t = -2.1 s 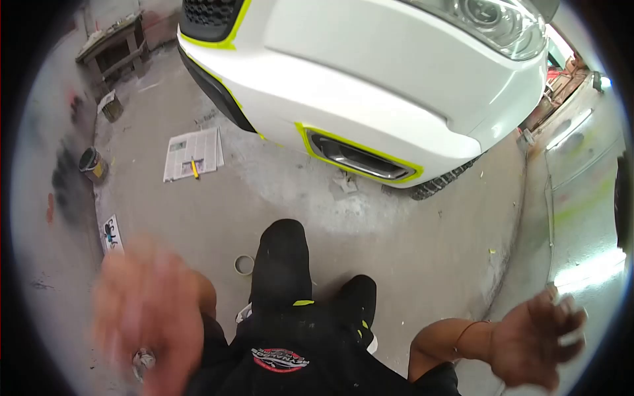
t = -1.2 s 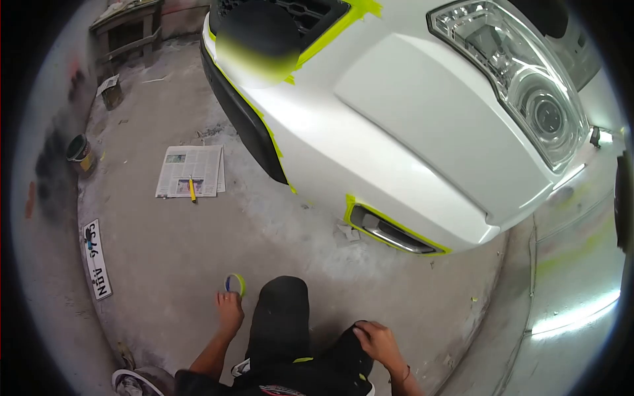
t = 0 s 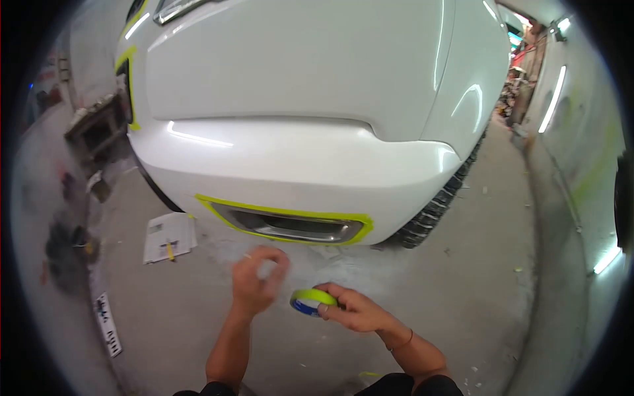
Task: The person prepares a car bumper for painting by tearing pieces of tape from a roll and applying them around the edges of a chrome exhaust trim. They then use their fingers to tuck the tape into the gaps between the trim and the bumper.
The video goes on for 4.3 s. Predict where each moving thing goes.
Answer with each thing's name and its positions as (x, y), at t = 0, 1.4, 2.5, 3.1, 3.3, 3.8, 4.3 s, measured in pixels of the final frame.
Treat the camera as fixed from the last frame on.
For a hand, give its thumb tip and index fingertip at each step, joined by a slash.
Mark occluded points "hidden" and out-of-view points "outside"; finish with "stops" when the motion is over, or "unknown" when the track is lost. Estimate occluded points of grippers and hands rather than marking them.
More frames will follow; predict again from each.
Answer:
roll of lime-green masking tape: (314, 302) (304, 291) (321, 275) (325, 273) (324, 274) (339, 289) (331, 287)
left hand: (285, 269)/(278, 252) (296, 286)/(299, 261) (292, 290)/(279, 279) (296, 287)/(293, 279) (291, 284)/(287, 280) (302, 286)/(300, 276) (309, 296)/(311, 284)
right hand: (317, 314)/(310, 299) (289, 319)/(291, 297) (315, 305)/(305, 287) (316, 301)/(308, 284) (317, 302)/(308, 286) (328, 301)/(334, 269) (321, 302)/(320, 283)

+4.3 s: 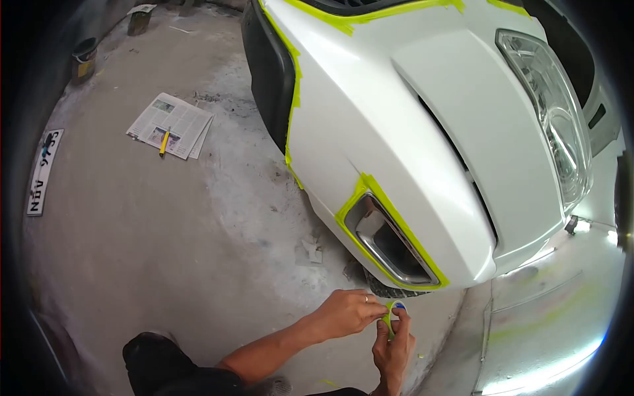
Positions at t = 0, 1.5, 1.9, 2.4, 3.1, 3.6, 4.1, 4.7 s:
roll of lime-green masking tape: (394, 317) (492, 356) (521, 360) (501, 295) (481, 295) stops
left hand: (379, 317)/(386, 309) outside unknown
right hand: (381, 325)/(392, 311) outside outside (488, 285)/(497, 276) (462, 277)/(482, 278) (461, 277)/(483, 281) stops

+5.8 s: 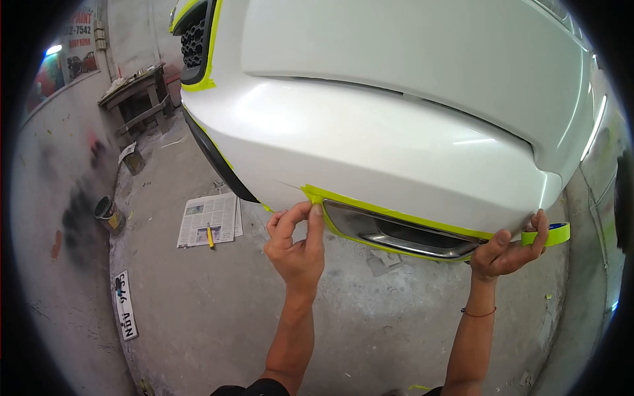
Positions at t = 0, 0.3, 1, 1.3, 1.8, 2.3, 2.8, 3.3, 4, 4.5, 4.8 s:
roll of lime-green masking tape: (547, 235) (547, 234) (548, 236) (549, 234) (548, 235) (552, 222) (400, 301) (422, 307) (414, 283) (416, 285) (538, 219)
left hand: (314, 209)/(308, 205) (318, 208)/(311, 204) (313, 205)/(278, 188) (311, 208)/(275, 195) (291, 194)/(263, 189) (294, 206)/(271, 203) (367, 313)/(370, 275) (387, 309)/(380, 305) (374, 319)/(368, 296) (373, 304)/(373, 303) (280, 250)/(275, 242)
right hand: (506, 233)/(543, 218) (505, 235)/(542, 218) (505, 231)/(543, 217) (505, 230)/(543, 217) (506, 228)/(542, 218) (512, 221)/(546, 201) (410, 332)/(409, 254) (408, 334)/(404, 295) (403, 301)/(390, 295) (400, 304)/(391, 296) (544, 240)/(544, 222)

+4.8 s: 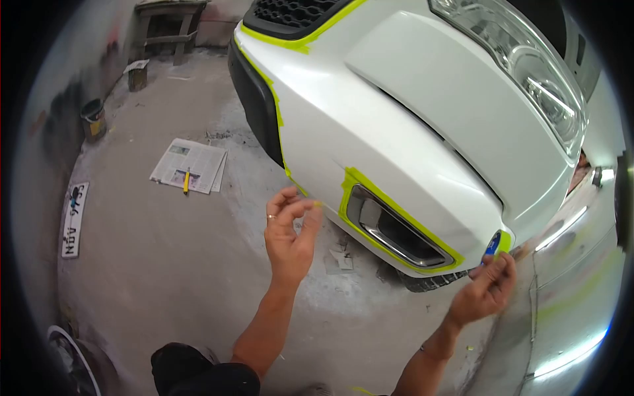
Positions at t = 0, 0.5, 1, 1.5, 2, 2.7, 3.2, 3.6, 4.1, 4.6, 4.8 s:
roll of lime-green masking tape: (497, 247) (500, 255) (502, 259) stops
small piece of lime-green tape: (316, 205) (341, 185) (350, 179) (355, 185) stops
left hand: (312, 209)/(312, 201) (337, 189)/(339, 178) (345, 186)/(345, 178) (349, 186)/(353, 180) (347, 183)/(348, 180) (349, 185)/(350, 180) (348, 185)/(348, 181) (348, 185)/(350, 181) (341, 185)/(347, 179) (344, 187)/(351, 182) (346, 187)/(352, 182)
right hand: (499, 260)/(501, 251) (478, 241)/(491, 246) (476, 235)/(494, 250) (473, 239)/(493, 252) (472, 243)/(492, 253) (472, 244)/(492, 253) (473, 246)/(493, 253) (473, 249)/(493, 254) stops

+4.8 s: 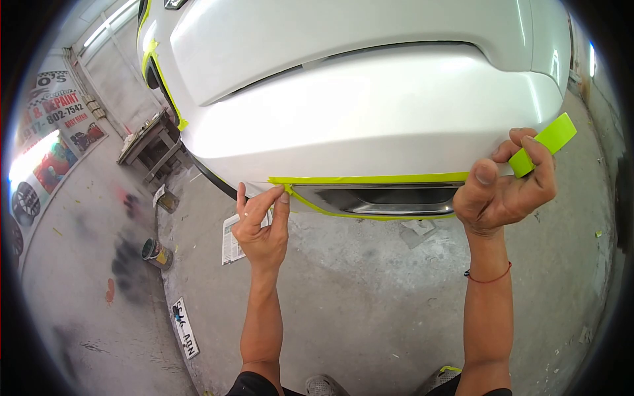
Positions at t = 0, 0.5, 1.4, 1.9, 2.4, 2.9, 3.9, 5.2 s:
left hand: (284, 196)/(282, 189) (285, 196)/(282, 187) (286, 194)/(283, 185) (283, 191)/(279, 181) (284, 188)/(227, 172) (280, 180)/(223, 171) (278, 190)/(246, 166) (278, 187)/(244, 188)
right hand: (477, 167)/(517, 143) (476, 168)/(517, 143) (463, 163)/(520, 143) (485, 167)/(521, 142) (485, 159)/(527, 139) (511, 150)/(534, 137) (516, 154)/(531, 138) (514, 140)/(533, 129)

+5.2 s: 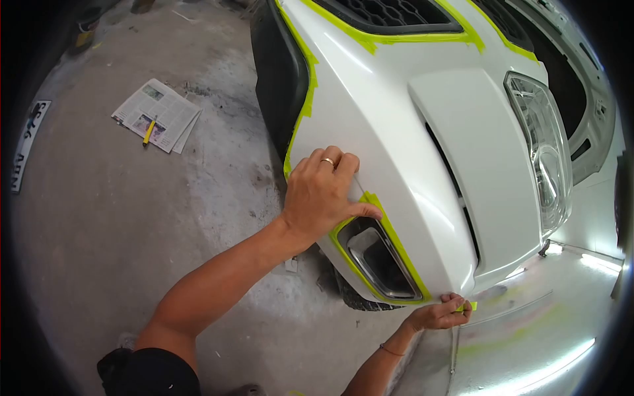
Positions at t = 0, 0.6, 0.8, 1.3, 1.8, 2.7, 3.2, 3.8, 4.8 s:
roll of lime-green masking tape: (465, 307) (466, 305) (467, 303) (468, 304) (468, 304) (480, 323) (480, 326) (481, 332) (398, 337)
left hand: (381, 212)/(351, 169) (366, 213)/(346, 180) (356, 211)/(348, 184) (354, 213)/(358, 184) (343, 224)/(359, 196) (348, 253)/(346, 227) (374, 350)/(379, 339) (382, 312)/(380, 291) (389, 345)/(395, 321)
right hand: (462, 299)/(465, 301) (462, 300)/(465, 300) (461, 298)/(466, 297) (462, 298)/(465, 297) (460, 299)/(466, 298) (483, 323)/(485, 320) (483, 328)/(499, 318) (488, 334)/(501, 325) (379, 350)/(411, 317)

